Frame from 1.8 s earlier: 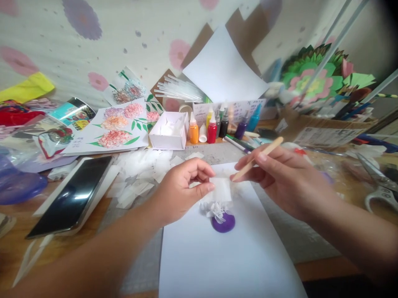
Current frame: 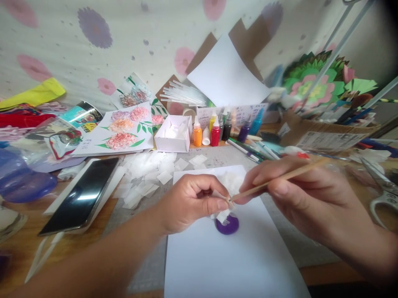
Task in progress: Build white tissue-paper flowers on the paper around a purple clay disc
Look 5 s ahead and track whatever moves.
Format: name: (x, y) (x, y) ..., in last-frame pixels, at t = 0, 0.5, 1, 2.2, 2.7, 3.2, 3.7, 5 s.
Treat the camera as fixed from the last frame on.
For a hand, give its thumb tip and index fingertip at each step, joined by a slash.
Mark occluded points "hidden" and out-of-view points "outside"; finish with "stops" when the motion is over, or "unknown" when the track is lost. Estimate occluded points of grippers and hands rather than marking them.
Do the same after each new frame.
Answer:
wooden sculpting stick: (280, 180) (278, 181) (276, 182) (274, 182) (260, 182) (290, 197) (274, 194) (258, 190)
white tissue square: (223, 208) (222, 211) (222, 211) (225, 207) (222, 205) (217, 200) hidden hidden
left hand: (235, 206)/(225, 205) (233, 209)/(225, 208) (233, 210)/(225, 211) (235, 209)/(226, 200) (224, 198)/(218, 203) (215, 194)/(211, 203) (216, 239)/(225, 253) (247, 262)/(244, 228)
right hand: (269, 186)/(254, 194) (272, 188)/(255, 195) (269, 189)/(255, 192) (261, 192)/(256, 203) (251, 187)/(244, 193) (281, 203)/(278, 209) (266, 200)/(269, 208) (251, 191)/(254, 201)

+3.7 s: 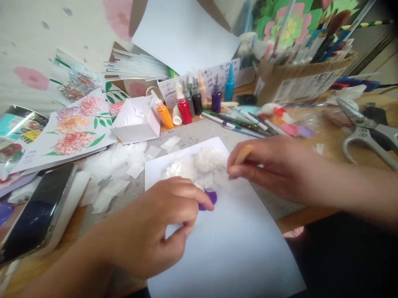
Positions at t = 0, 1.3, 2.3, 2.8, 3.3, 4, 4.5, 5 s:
wooden sculpting stick: (239, 161) (227, 161) (231, 156) (229, 163) (226, 165) (223, 167) (243, 169) (275, 171)
white tissue square: hidden hidden (214, 185) (213, 184) (210, 183) (208, 183) (193, 203) (173, 229)
left hand: (185, 223)/(193, 236) (221, 235)/(220, 202) (216, 214)/(218, 190) (213, 213)/(210, 195) (203, 192)/(206, 189) (203, 188)/(206, 188) (160, 226)/(174, 224) (170, 225)/(166, 237)
right hand: (230, 170)/(237, 177) (219, 164)/(224, 173) (222, 158)/(224, 164) (222, 166)/(225, 177) (216, 170)/(223, 179) (215, 171)/(225, 177) unknown

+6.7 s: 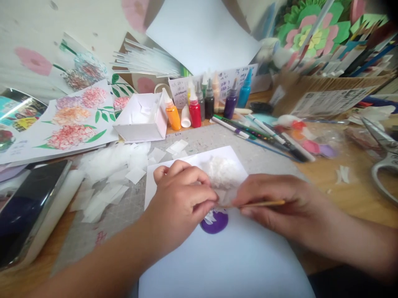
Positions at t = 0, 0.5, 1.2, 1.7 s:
wooden sculpting stick: (250, 204) (233, 181) (226, 178) (221, 178)
left hand: (213, 197)/(218, 207) (214, 199)/(212, 203) (203, 186)/(206, 193) (206, 190)/(210, 197)
right hand: (240, 208)/(235, 212) (231, 180)/(234, 191) (220, 178)/(223, 191) (216, 182)/(226, 192)

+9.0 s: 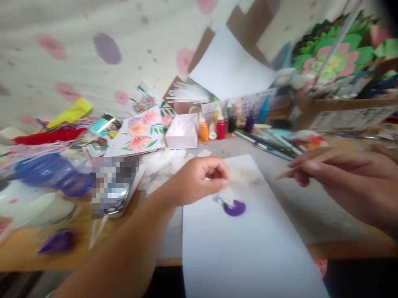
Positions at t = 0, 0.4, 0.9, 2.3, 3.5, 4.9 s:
wooden sculpting stick: (305, 166) (310, 187) (276, 248) (265, 237) (280, 203) (240, 194)
white tissue square: (225, 185) (236, 224) (232, 221) (235, 219) stops
left hand: (228, 182)/(225, 183) (225, 214)/(225, 222) (227, 209)/(230, 216) (190, 158)/(191, 160) (214, 162)/(215, 165) (217, 198)/(223, 204)
right hand: (307, 167)/(302, 177) (296, 195)/(302, 200) (272, 237)/(259, 243) (273, 239)/(254, 229) (269, 204)/(257, 203) (232, 196)/(234, 204)

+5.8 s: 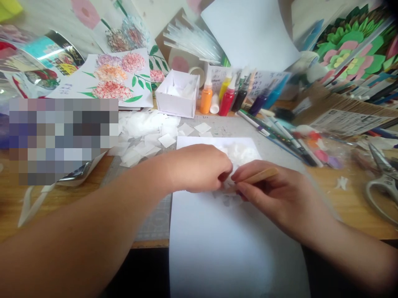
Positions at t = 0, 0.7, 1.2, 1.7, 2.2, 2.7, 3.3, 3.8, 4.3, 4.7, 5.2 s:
wooden sculpting stick: (251, 180) (251, 185) (250, 198) (261, 199) (269, 189) (256, 174) (264, 169) (279, 156) (271, 153) (249, 169) (252, 169)
white tissue square: (225, 187) (227, 185) (226, 184) (230, 182) (232, 182) (227, 180) (227, 180) (227, 180) hidden hidden hidden
white tissue square: hidden hidden hidden hidden hidden hidden hidden (217, 145) (231, 172) (221, 184) (221, 184)
left hand: (215, 182)/(214, 188) (218, 186)/(218, 192) (214, 177)/(216, 182) (222, 184)/(223, 178) (223, 176)/(223, 178) (190, 129)/(190, 130) (209, 145)/(209, 138) (223, 137)/(219, 141) (241, 165)/(232, 161) (219, 180)/(221, 174) (219, 176)/(222, 173)
right hand: (241, 183)/(238, 190) (242, 187)/(236, 194) (243, 198)/(234, 201) (248, 200)/(240, 202) (257, 191)/(252, 195) (245, 178)/(242, 181) (252, 172)/(248, 175) (265, 160)/(267, 165) (254, 157)/(252, 163) (239, 171)/(237, 178) (240, 174)/(242, 182)

